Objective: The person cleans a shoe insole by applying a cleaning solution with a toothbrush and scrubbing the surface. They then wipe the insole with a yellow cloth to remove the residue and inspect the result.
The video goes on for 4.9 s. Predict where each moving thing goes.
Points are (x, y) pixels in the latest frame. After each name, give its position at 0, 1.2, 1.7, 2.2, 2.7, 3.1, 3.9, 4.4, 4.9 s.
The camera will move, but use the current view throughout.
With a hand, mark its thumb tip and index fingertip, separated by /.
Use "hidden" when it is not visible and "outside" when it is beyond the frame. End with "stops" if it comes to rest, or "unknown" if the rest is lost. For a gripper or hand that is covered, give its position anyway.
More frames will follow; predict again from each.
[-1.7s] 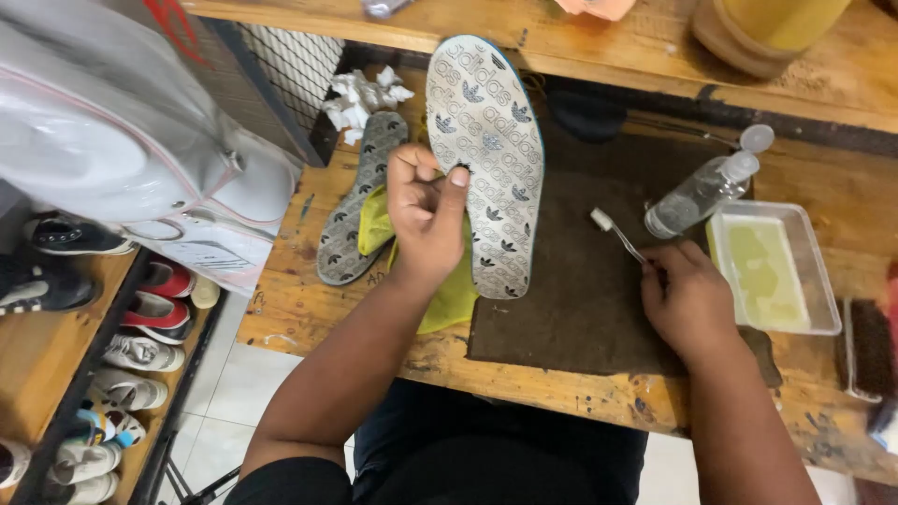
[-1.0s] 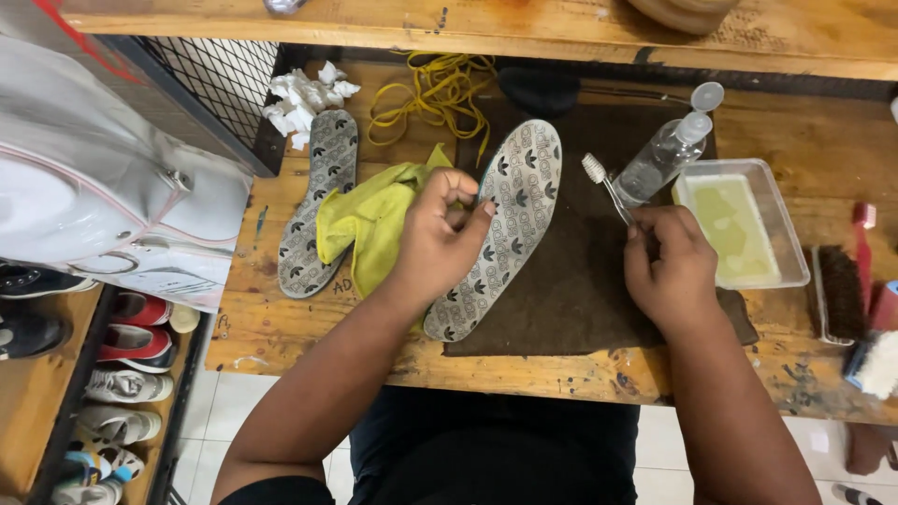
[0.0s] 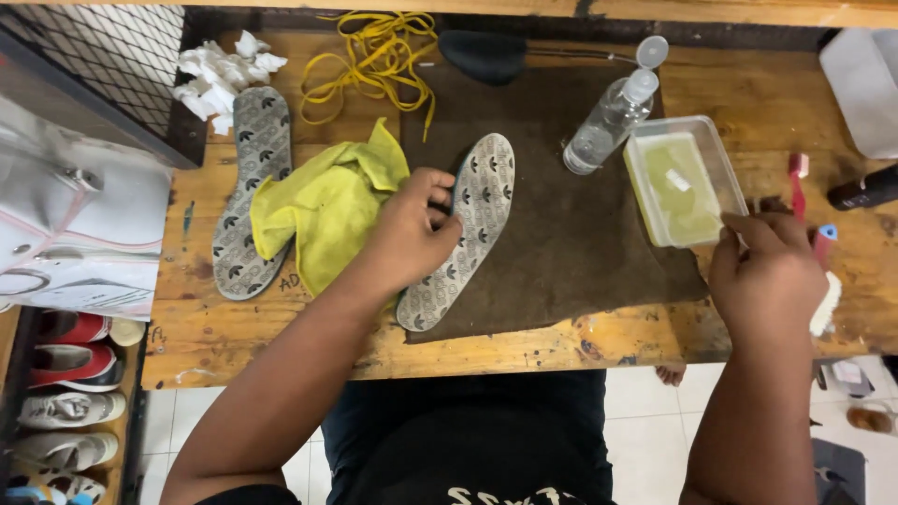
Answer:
white toothbrush: (710, 209) (721, 218) (547, 220) (515, 220) (513, 220) (509, 233) (519, 209) (505, 231) (508, 230)
left hand: (460, 218)/(452, 186) (466, 228)/(460, 182) (464, 242)/(458, 198) (457, 249)/(448, 203) stops
right hand: (739, 235)/(727, 217) (746, 243)/(729, 222) (569, 235)/(572, 227) (528, 214)/(563, 218) (525, 224)/(564, 227) (519, 233)/(555, 240) (534, 208)/(562, 213) (551, 247)/(515, 236) (559, 247)/(519, 235)

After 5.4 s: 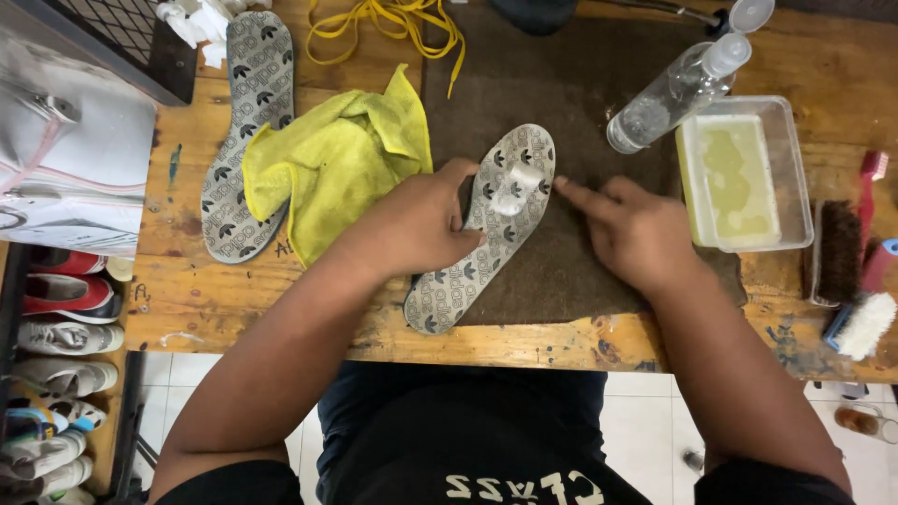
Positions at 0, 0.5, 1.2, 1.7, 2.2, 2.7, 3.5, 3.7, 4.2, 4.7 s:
white toothbrush: (544, 180) (542, 190) (526, 209) (519, 212) (539, 176) (536, 180) (534, 186) (514, 188) (533, 171) (532, 178)
right hand: (595, 210)/(557, 191) (591, 226)/(551, 197) (572, 235)/(534, 217) (568, 234)/(529, 220) (585, 206)/(549, 184) (579, 220)/(545, 190) (569, 213)/(537, 190) (564, 222)/(530, 200) (579, 198)/(544, 176) (577, 214)/(544, 190)

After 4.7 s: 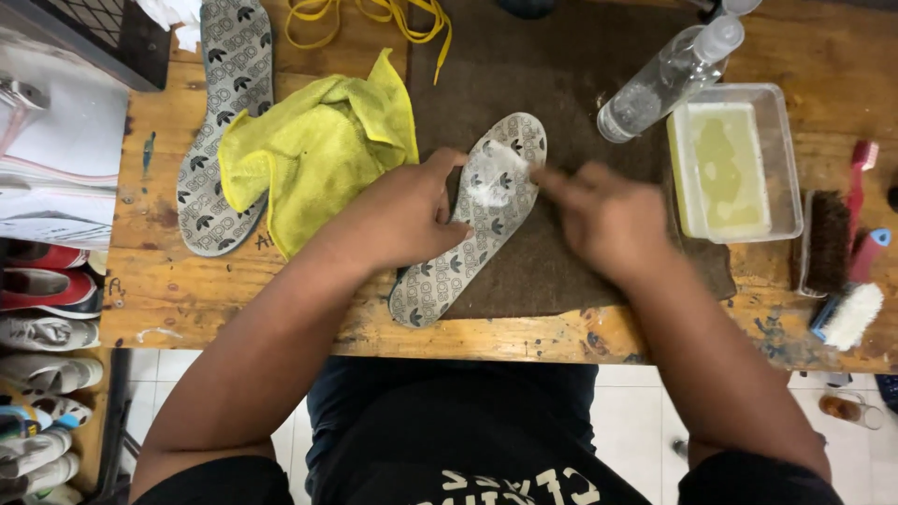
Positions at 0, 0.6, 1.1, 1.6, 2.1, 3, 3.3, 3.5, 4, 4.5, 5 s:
white toothbrush: (522, 168) (519, 179) (519, 167) (498, 193) (486, 202) (503, 216) (529, 177) (527, 192) (534, 174) (520, 206) (506, 214)
right hand: (567, 206)/(533, 181) (569, 212)/(532, 189) (564, 203)/(528, 176) (546, 218)/(508, 199) (539, 226)/(500, 210) (555, 236)/(515, 223) (579, 214)/(539, 190) (569, 223)/(534, 200) (581, 208)/(545, 185) (565, 233)/(530, 215) (559, 235)/(521, 224)

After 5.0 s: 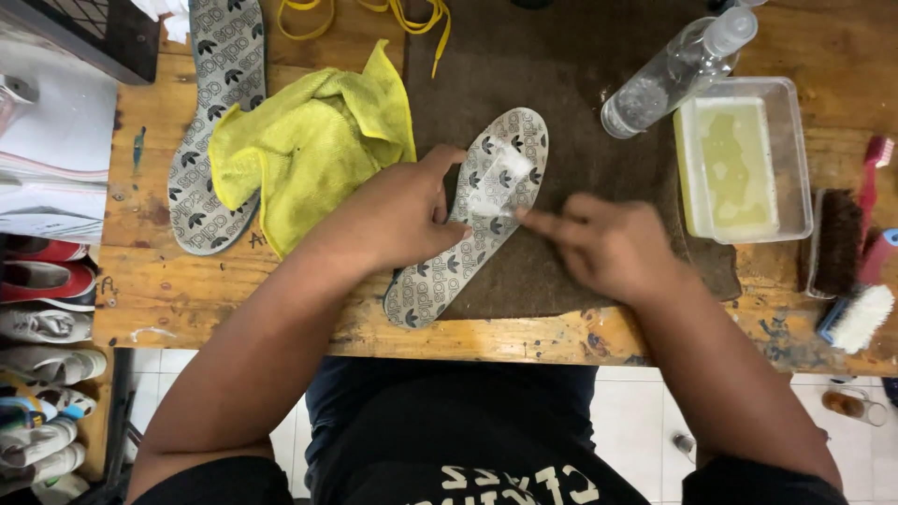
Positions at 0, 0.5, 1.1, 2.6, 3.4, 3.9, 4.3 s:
white toothbrush: (507, 212) (530, 177) (505, 211) (524, 197) (526, 189) (536, 176) (529, 189)
right hand: (561, 234)/(522, 222) (581, 216)/(542, 194) (560, 231)/(519, 218) (577, 230)/(535, 209) (584, 220)/(543, 202) (591, 204)/(551, 189) (579, 222)/(537, 201)

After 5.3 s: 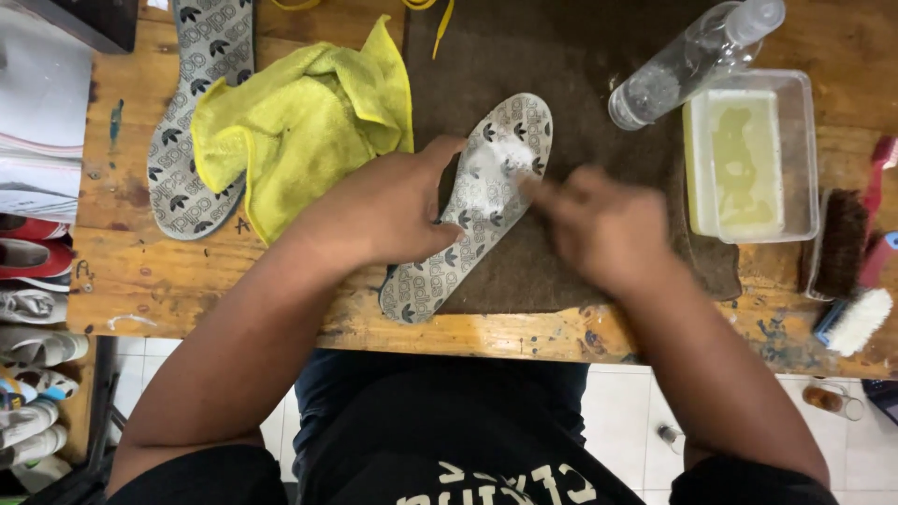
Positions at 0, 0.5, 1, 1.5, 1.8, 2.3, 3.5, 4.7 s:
white toothbrush: (511, 180) (482, 193) (499, 168) (516, 158) (515, 151) (493, 173) (503, 171) (544, 158)
right hand: (558, 217)/(520, 190) (539, 215)/(502, 200) (555, 195)/(514, 173) (565, 180)/(529, 160) (559, 187)/(527, 165) (546, 202)/(507, 185) (556, 201)/(521, 186) (601, 188)/(563, 170)

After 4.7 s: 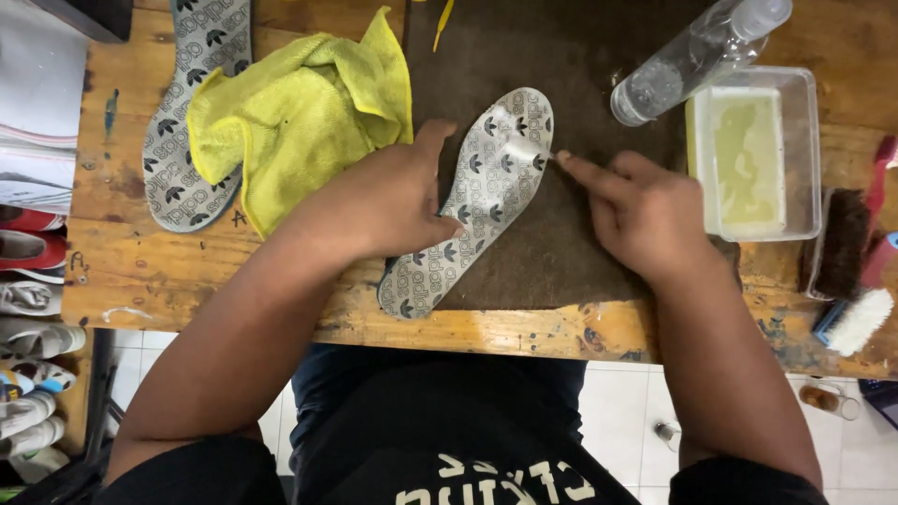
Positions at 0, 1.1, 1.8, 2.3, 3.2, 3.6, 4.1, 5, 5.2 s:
white toothbrush: (543, 154) (535, 162) (528, 181) (542, 153) (537, 160) (517, 197) (532, 162) (526, 150) (519, 160)
right hand: (600, 186)/(562, 167) (581, 217)/(539, 191) (579, 215)/(541, 193) (596, 190)/(558, 166) (590, 191)/(549, 168) (569, 229)/(530, 210) (584, 198)/(547, 177) (573, 191)/(540, 164) (562, 195)/(528, 172)

